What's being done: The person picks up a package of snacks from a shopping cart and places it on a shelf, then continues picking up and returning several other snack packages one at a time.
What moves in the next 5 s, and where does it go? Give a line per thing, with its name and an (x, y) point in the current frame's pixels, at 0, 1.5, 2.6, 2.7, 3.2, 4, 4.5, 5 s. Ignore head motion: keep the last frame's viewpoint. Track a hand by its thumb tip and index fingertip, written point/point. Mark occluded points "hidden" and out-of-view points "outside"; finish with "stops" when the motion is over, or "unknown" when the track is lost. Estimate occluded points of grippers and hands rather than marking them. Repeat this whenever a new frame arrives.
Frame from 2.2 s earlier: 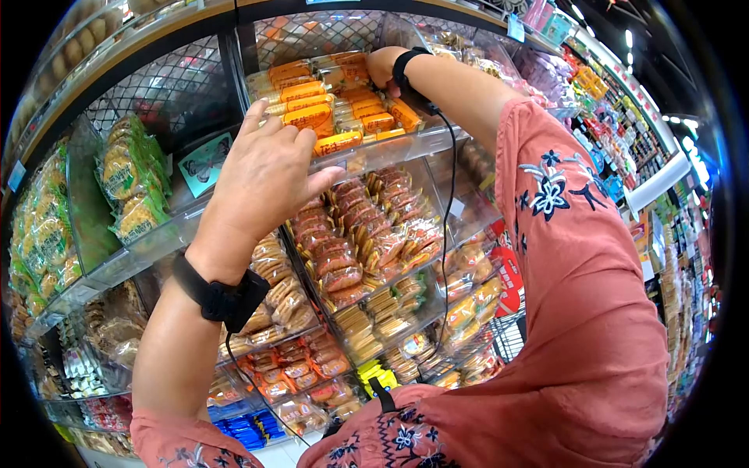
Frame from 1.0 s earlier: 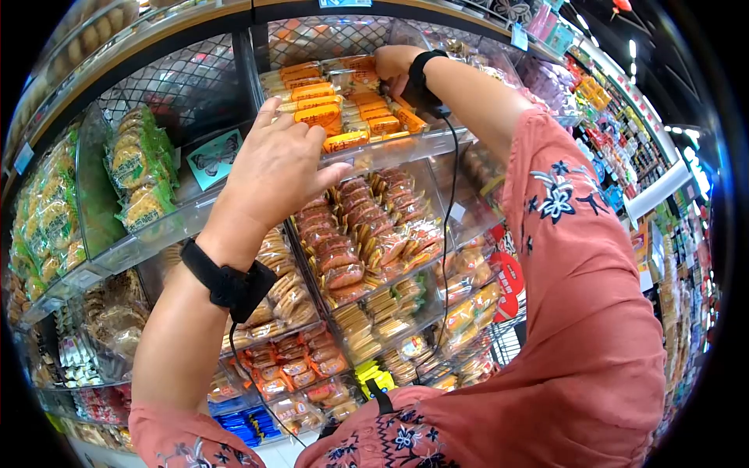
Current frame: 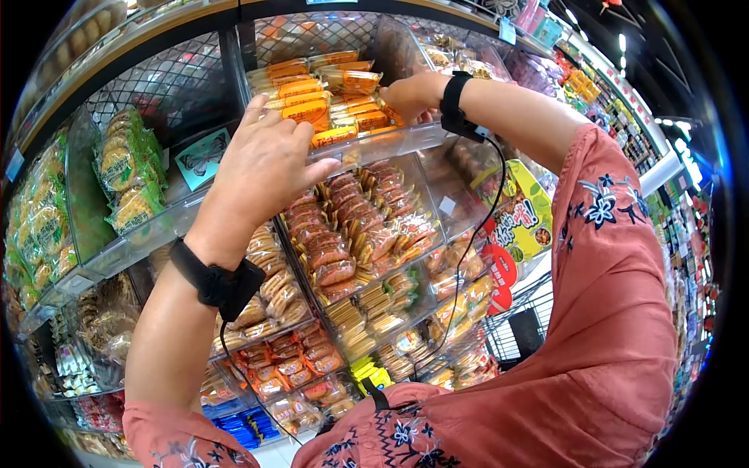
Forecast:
orange and yellow snack packet: hidden hidden hidden hidden (457, 406) (463, 404) (487, 431) (495, 441)
left hand: (330, 161)/(299, 140) (337, 160)/(320, 129) (462, 442)/(458, 433) (464, 434)/(458, 426) (459, 414)/(452, 410) (465, 403)/(457, 400) (488, 425)/(482, 424) (454, 412)/(447, 407)
right hand: (413, 122)/(399, 105) (544, 275)/(525, 237) (512, 446)/(507, 443) (511, 438)/(506, 436) (497, 449)/(491, 448) (490, 443)/(483, 442) (496, 432)/(489, 429) (500, 442)/(497, 440)

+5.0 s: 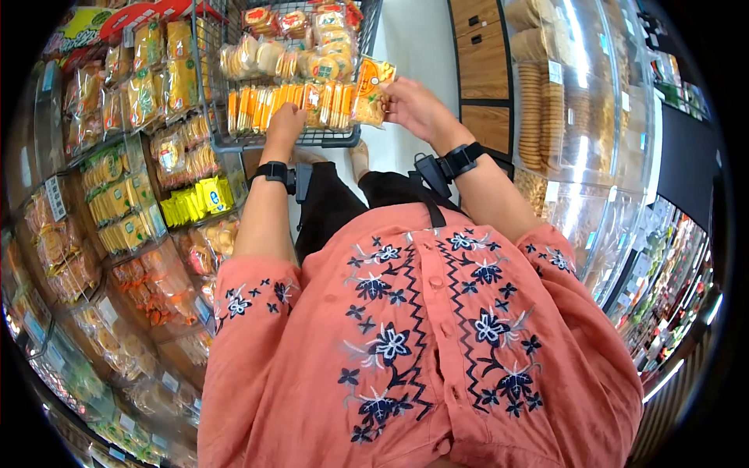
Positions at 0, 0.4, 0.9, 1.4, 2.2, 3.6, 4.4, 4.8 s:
orange and yellow snack packet: (372, 91) (381, 96) (361, 77) (341, 46) (360, 53) (381, 31) (287, 51) (182, 114)
orange and yellow snack packet: (289, 103) (300, 103) (292, 92) (297, 88) (340, 69) (370, 41) (278, 64) (181, 118)
orange and yellow snack packet: hidden hidden hidden hidden hidden (324, 68) (264, 76) (178, 124)
left hand: (302, 111)/(296, 113) (314, 113)/(302, 114) (274, 101)/(274, 98) (267, 97)/(273, 88) (306, 69)/(290, 70) (298, 77)/(295, 71) (230, 95)/(224, 86) (137, 141)/(141, 130)
right hand: (382, 85)/(376, 85) (393, 94)/(389, 90) (372, 81)/(364, 69) (347, 59)/(335, 52) (356, 57)/(348, 51) (389, 33)/(359, 34) (308, 10)/(264, 45) (179, 88)/(180, 96)

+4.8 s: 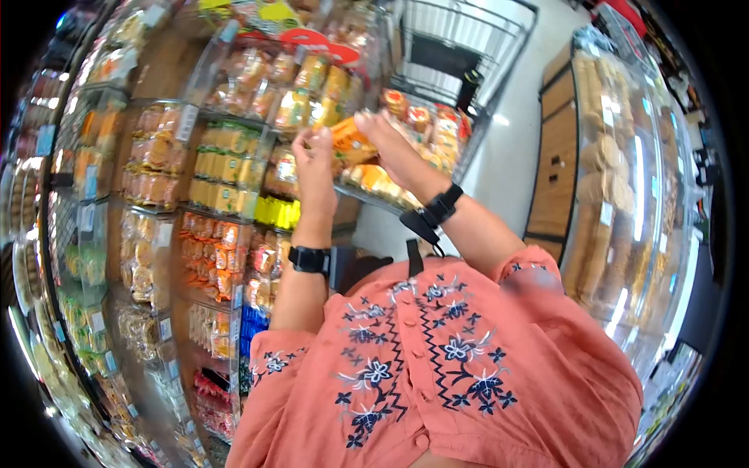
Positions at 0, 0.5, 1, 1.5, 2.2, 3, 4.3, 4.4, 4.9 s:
orange and yellow snack packet: (353, 137) (210, 152) (84, 146) (57, 126) (92, 117) (92, 119) (82, 121) (82, 121) hidden
orange and yellow snack packet: (351, 139) (211, 155) (84, 148) (57, 127) (91, 120) (92, 121) (85, 122) (85, 122) hidden
orange and yellow snack packet: (348, 142) (200, 162) (77, 156) (56, 130) (91, 122) stops
left hand: (323, 132)/(316, 129) (207, 185)/(192, 159) (83, 174)/(83, 161) (63, 142)/(55, 139) (92, 133)/(83, 133) (95, 130)/(85, 126) (77, 141)/(71, 142) (72, 138)/(68, 139) (96, 168)/(94, 154)
right hand: (364, 121)/(354, 126) (195, 128)/(203, 131) (71, 126)/(83, 121) (89, 98)/(87, 89) (92, 96)/(89, 86) (92, 96)/(90, 86) (91, 96)/(90, 87) (90, 98)/(90, 89) (116, 119)/(115, 112)

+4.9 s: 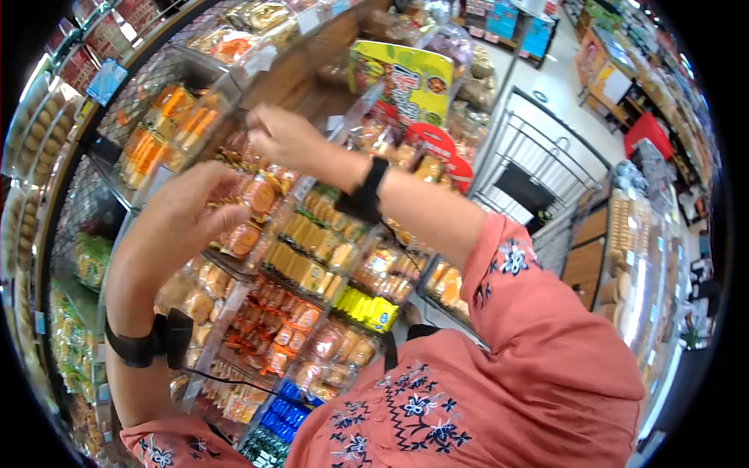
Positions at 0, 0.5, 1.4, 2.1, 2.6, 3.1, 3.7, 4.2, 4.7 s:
left hand: (241, 213)/(236, 184) (429, 294)/(425, 267) (468, 323)/(460, 310) (466, 319)/(459, 311) (466, 324)/(458, 315) (463, 327)/(458, 317) (496, 325)/(492, 315) (495, 328)/(488, 320) (498, 318)/(486, 316)
right hand: (253, 136)/(251, 123) (446, 291)/(444, 287) (543, 324)/(535, 326) (650, 302)/(637, 287) (673, 339)/(671, 308) (667, 348)/(670, 317) unknown

